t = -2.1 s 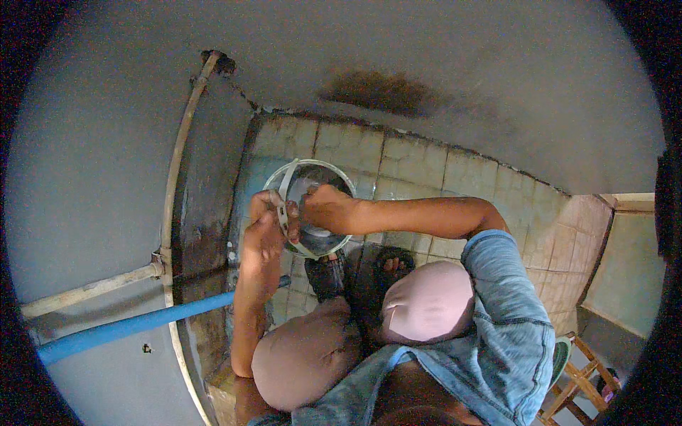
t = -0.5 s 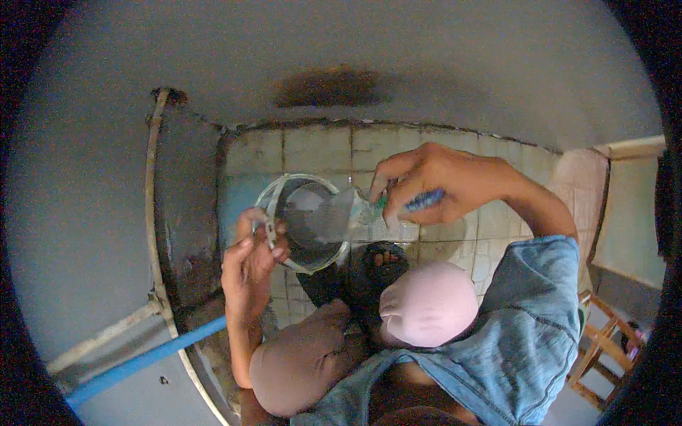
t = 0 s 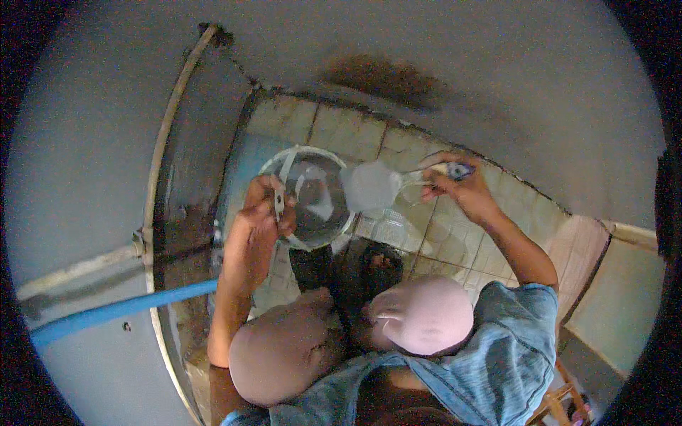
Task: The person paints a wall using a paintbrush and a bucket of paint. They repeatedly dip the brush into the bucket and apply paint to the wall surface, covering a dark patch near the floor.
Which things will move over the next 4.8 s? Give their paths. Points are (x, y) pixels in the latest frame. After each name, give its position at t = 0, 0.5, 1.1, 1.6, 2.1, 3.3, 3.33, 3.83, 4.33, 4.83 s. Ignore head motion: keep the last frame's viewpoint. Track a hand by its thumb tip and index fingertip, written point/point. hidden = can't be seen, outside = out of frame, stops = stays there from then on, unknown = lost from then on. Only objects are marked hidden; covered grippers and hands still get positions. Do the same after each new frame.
pale green paint bucket: (308, 198) (304, 197) (276, 214) (268, 227) (260, 226) (258, 230) stops
wide paintbrush with blue-green handle: (405, 180) (376, 207) (357, 117) (336, 107) (378, 88) (343, 95) (346, 94) (354, 123) (376, 85) (367, 93)
left hand: (259, 202)/(280, 184) (250, 195)/(282, 176) (277, 213)/(270, 202) (277, 242)/(271, 223) (269, 237)/(268, 226) (263, 246)/(258, 225) (263, 247)/(259, 227) (258, 244)/(261, 227) (262, 250)/(264, 230) (255, 248)/(261, 231)
right hand: (429, 176)/(426, 167) (417, 230)/(397, 232) (368, 128)/(364, 119) (352, 128)/(335, 109) (367, 119)/(360, 105) (347, 123)/(335, 108) (347, 124)/(335, 109) (359, 146)/(343, 131) (365, 129)/(351, 116) (365, 126)/(356, 107)

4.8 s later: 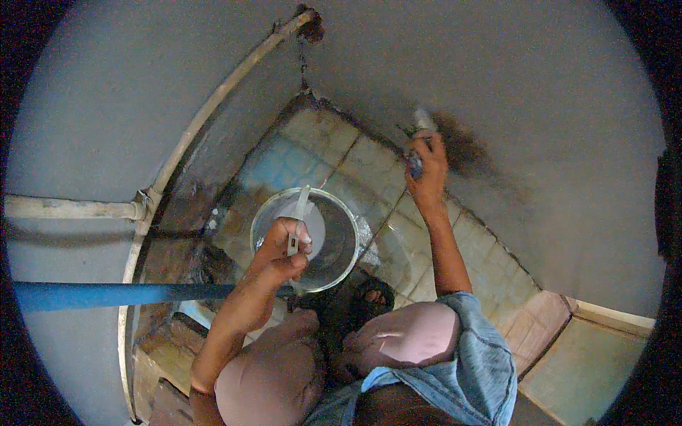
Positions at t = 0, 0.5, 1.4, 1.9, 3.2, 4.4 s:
wide paintbrush with blue-green handle: (422, 134) (391, 163) (445, 154) (386, 169) (416, 156) (396, 141)
right hand: (408, 164)/(409, 144) (385, 187)/(379, 170) (412, 176)/(417, 163) (389, 187)/(384, 170) (402, 180)/(399, 167) (386, 173)/(383, 153)

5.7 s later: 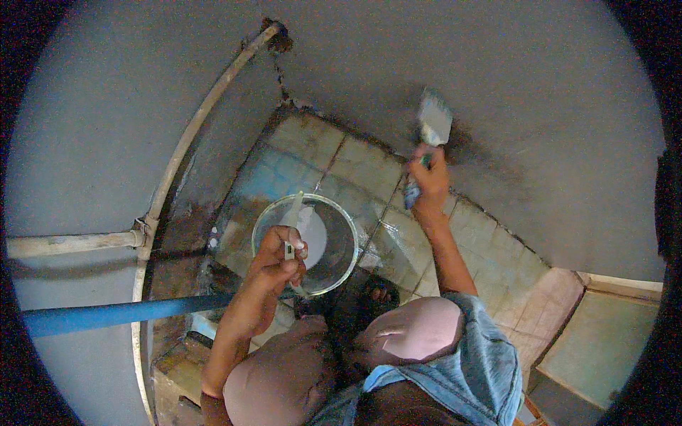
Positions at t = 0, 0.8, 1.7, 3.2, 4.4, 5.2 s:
pale green paint bucket: (306, 244) (304, 247) (324, 242) (320, 247) (309, 263) (287, 261)
wide paintbrush with blue-green handle: (428, 143) (423, 136) (451, 230) (367, 239) (435, 241) (406, 200)
left hand: (295, 266)/(298, 245) (299, 260)/(301, 248) (285, 244)/(313, 227) (240, 223)/(282, 213) (242, 240)/(285, 230) (234, 240)/(271, 233)
right hand: (407, 171)/(412, 156) (401, 169)/(396, 156) (439, 249)/(441, 247) (378, 240)/(375, 233) (443, 264)/(443, 251) (409, 223)/(405, 204)

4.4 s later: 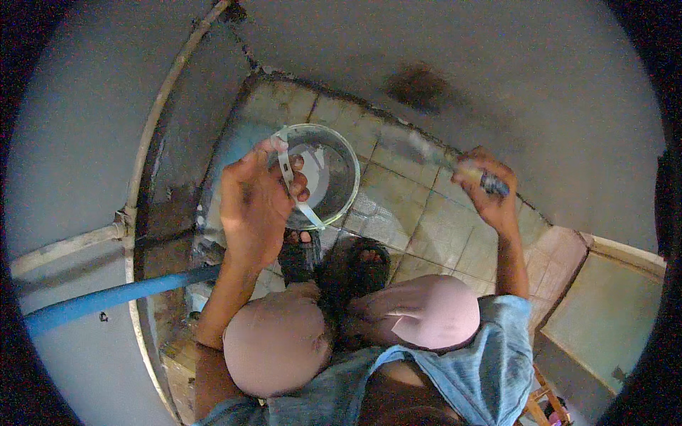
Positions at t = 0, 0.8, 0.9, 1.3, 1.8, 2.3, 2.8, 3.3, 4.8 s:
pale green paint bucket: (312, 176) (288, 176) (289, 175) (291, 172) (291, 174) (295, 170) (296, 174) stops
wide paintbrush with blue-green handle: (442, 158) (406, 130) (389, 131) (414, 124) (443, 119) (407, 127) (411, 125) (454, 110) (473, 132)
left hand: (238, 155)/(284, 145) (230, 160)/(269, 152) (232, 160)/(272, 151) (228, 167)/(272, 156) (226, 164)/(272, 155) (224, 165)/(271, 155) stops
right hand: (455, 182)/(452, 166) (412, 154)/(405, 133) (402, 150)/(394, 131) (419, 155)/(411, 132) (429, 148)/(445, 136) (406, 158)/(404, 134) (407, 166)/(399, 149) (435, 135)/(438, 120) (443, 160)/(457, 152)

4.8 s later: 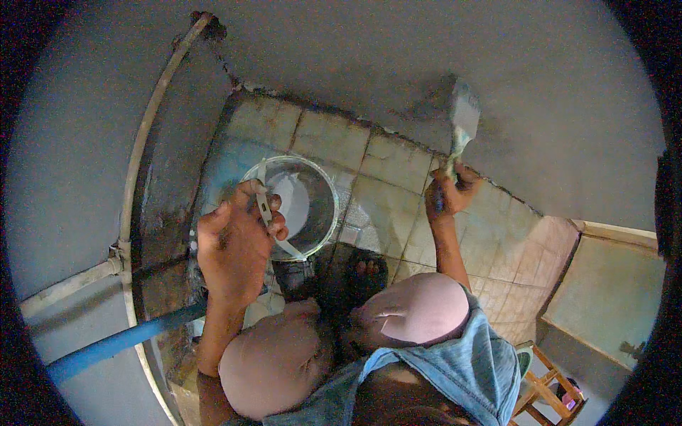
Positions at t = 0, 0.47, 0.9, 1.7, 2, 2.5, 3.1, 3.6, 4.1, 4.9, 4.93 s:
pale green paint bucket: (290, 207) (286, 205) (299, 208) (293, 205) (300, 207) (295, 202) (303, 204) (297, 207) (302, 207) stops
wide paintbrush with blue-green handle: (459, 138) (422, 141) (393, 156) (406, 142) (404, 140) (383, 154) (406, 145) (406, 157) (447, 142) (409, 144) (406, 149)
right hand: (430, 168)/(444, 160) (413, 173)/(411, 161) (387, 188)/(386, 172) (392, 178)/(390, 164) (388, 176)/(389, 160) (380, 185)/(379, 171) (405, 171)/(400, 161) (396, 188)/(400, 174) (416, 174)/(426, 166) (403, 182)/(401, 174) (398, 186)/(395, 178)

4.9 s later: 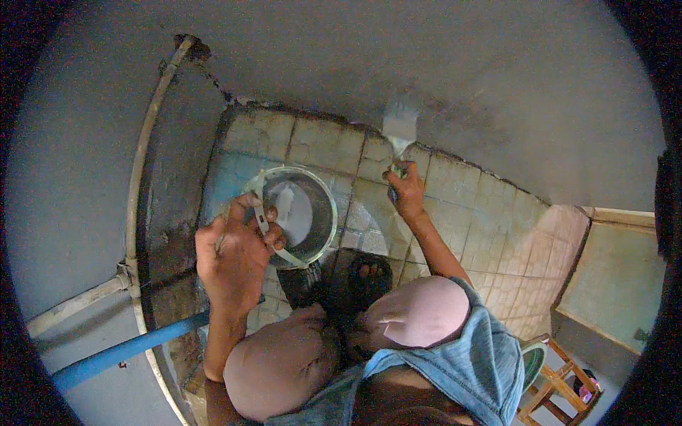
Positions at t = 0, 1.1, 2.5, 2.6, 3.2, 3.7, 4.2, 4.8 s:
wide paintbrush with blue-green handle: (399, 146) (434, 112) (422, 152) (448, 130) (431, 152) (469, 124) (542, 99) (515, 103)
left hand: (210, 219)/(255, 205) (204, 226)/(249, 210) (205, 218)/(250, 203) (205, 219)/(249, 204) (209, 211)/(251, 199) (218, 207)/(261, 197) stops
right hand: (394, 185)/(389, 176) (426, 147)/(423, 134) (423, 182)/(415, 172) (446, 163)/(440, 153) (432, 184)/(423, 168) (451, 169)/(449, 159) (498, 145)/(515, 131) (497, 148)/(496, 135)

